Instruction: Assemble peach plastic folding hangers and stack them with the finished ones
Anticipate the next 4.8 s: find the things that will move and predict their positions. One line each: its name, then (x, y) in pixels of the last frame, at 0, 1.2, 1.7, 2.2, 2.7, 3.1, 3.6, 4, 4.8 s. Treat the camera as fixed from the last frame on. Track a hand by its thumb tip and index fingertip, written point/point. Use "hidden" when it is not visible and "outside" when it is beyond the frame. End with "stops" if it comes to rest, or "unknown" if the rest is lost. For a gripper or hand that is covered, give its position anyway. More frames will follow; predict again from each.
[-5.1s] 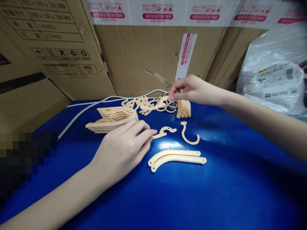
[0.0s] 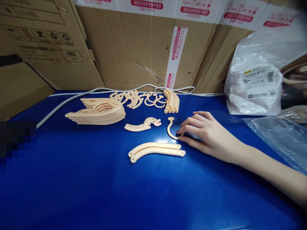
peach plastic hanger hook: (170, 133) (170, 133) (170, 133) (167, 133) (176, 125) (176, 110) (177, 115) (173, 113) (173, 115)
curved peach hanger arm: (156, 151) (156, 151) (156, 151) (156, 151) (160, 148) (164, 148) (164, 150) (172, 151) (140, 135)
right hand: (181, 137)/(179, 136) (178, 131)/(175, 129) (173, 122)/(164, 119) (172, 124)/(166, 123) (170, 121)/(168, 122) (164, 123)/(164, 125) (163, 130)/(162, 128) (165, 125)/(163, 127) (166, 125)/(166, 125)

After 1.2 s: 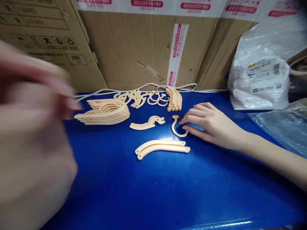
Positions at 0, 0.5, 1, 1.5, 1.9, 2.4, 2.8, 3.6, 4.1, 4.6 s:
peach plastic hanger hook: (174, 131) (174, 131) (172, 130) (181, 121) (180, 106) (181, 111) (178, 109) (177, 111) (175, 113) (177, 111)
curved peach hanger arm: (162, 148) (162, 148) (162, 147) (166, 144) (169, 144) (170, 146) (178, 146) (146, 132) (147, 137) (151, 131)
right hand: (183, 127)/(180, 125) (177, 118)/(169, 116) (177, 120)/(171, 120) (175, 117)/(173, 118) (170, 119)/(169, 121) (169, 126)/(168, 124) (171, 121)/(168, 123) (172, 121)/(172, 121) (170, 124)/(172, 119) (171, 123)/(174, 116)

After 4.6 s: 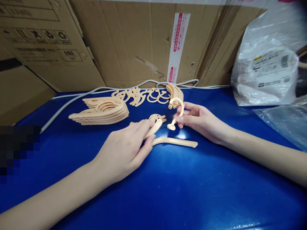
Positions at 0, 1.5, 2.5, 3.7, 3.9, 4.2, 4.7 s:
peach plastic hanger hook: (181, 108) (178, 109) (176, 113) (180, 111) stops
curved peach hanger arm: (152, 130) (159, 134) stops
left hand: (152, 135)/(155, 130) (157, 138)/(164, 133) (158, 140)/(164, 131) (152, 139)/(158, 129) (153, 138)/(159, 129) (151, 138)/(158, 130) (156, 140)/(159, 132)
right hand: (175, 121)/(178, 114) (176, 119)/(170, 101) (174, 124)/(170, 106) (175, 121)/(175, 103) (175, 121)/(174, 103) (175, 121)/(173, 101) (175, 121)/(170, 101)

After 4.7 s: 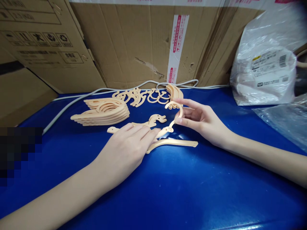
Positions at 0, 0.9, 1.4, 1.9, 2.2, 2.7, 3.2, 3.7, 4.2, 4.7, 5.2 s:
peach plastic hanger hook: (180, 109) (157, 107) (147, 109) (153, 108) (154, 112) (157, 115) (157, 111) (157, 111) (157, 110) (152, 115) (160, 115)
curved peach hanger arm: (159, 134) (144, 132) (131, 148) (131, 149) (131, 153) (134, 158) (135, 157) (136, 157) (135, 158) (137, 167) (140, 170)
curved peach hanger arm: (171, 141) (167, 143) (167, 136) (174, 134) (169, 137) (168, 139) (167, 140) (167, 139) (168, 139) (179, 136) (181, 136)
left hand: (157, 139)/(159, 132) (154, 134)/(155, 124) (157, 126)/(152, 127) (155, 126)/(154, 128) (157, 127)/(156, 132) (160, 133)/(157, 137) (160, 135)/(153, 140) (161, 136)/(160, 137) (163, 138)/(161, 137) (175, 145)/(163, 141) (180, 145)/(165, 142)
right hand: (175, 121)/(170, 101) (166, 149)/(164, 137) (170, 136)/(168, 137) (170, 140)/(167, 136) (168, 141)/(162, 134) (169, 144)/(163, 135) (168, 145)/(164, 139) (168, 144)/(165, 139) (168, 142)/(166, 137) (167, 140)/(166, 141) (164, 142)/(169, 141)

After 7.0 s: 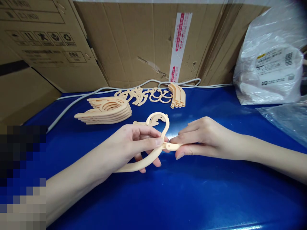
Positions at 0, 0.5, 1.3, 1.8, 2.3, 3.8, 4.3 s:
peach plastic hanger hook: (166, 118) (171, 123) (156, 103) (155, 104) (159, 109) (163, 109) (163, 111)
curved peach hanger arm: (139, 165) (143, 168) (131, 147) (135, 147) (137, 151) (142, 146) (144, 145)
curved peach hanger arm: (176, 146) (177, 155) (179, 130) (173, 135) (170, 134) (169, 137) (169, 138)
left hand: (169, 143)/(168, 146) (172, 152)/(169, 155) (157, 120)/(156, 123) (160, 124)/(159, 120) (163, 127)/(164, 127) (161, 131)/(163, 139) (160, 132)/(164, 136)
right hand: (176, 158)/(170, 155) (181, 168)/(170, 162) (179, 136)/(167, 130) (174, 142)/(165, 131) (172, 137)/(172, 134) (172, 140)/(171, 138) (172, 141)/(170, 139)

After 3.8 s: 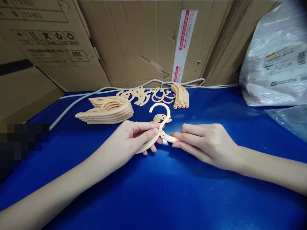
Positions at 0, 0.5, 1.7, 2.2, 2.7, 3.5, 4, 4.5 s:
peach plastic hanger hook: (166, 109) (167, 111) (170, 116) (170, 117) (170, 117) (178, 112) (182, 110) (181, 114)
curved peach hanger arm: (143, 148) (146, 147) (128, 143) (128, 144) (131, 144) (175, 150) (176, 139) (179, 134)
curved peach hanger arm: (172, 139) (172, 140) (181, 137) (181, 127) (179, 117) (180, 108) (180, 105) (181, 112)
left hand: (164, 133)/(166, 141) (163, 134)/(167, 138) (159, 141)/(161, 129) (160, 140)/(153, 143) (161, 141)/(152, 145) (171, 155)/(177, 145) (164, 145)/(168, 130) (167, 144)/(161, 121)
right hand: (176, 143)/(174, 141) (176, 144)/(173, 141) (175, 143)/(177, 138) (177, 139)/(178, 124) (181, 141)/(169, 131) (183, 124)/(184, 127) (191, 118)/(183, 117) (189, 118)/(181, 112)

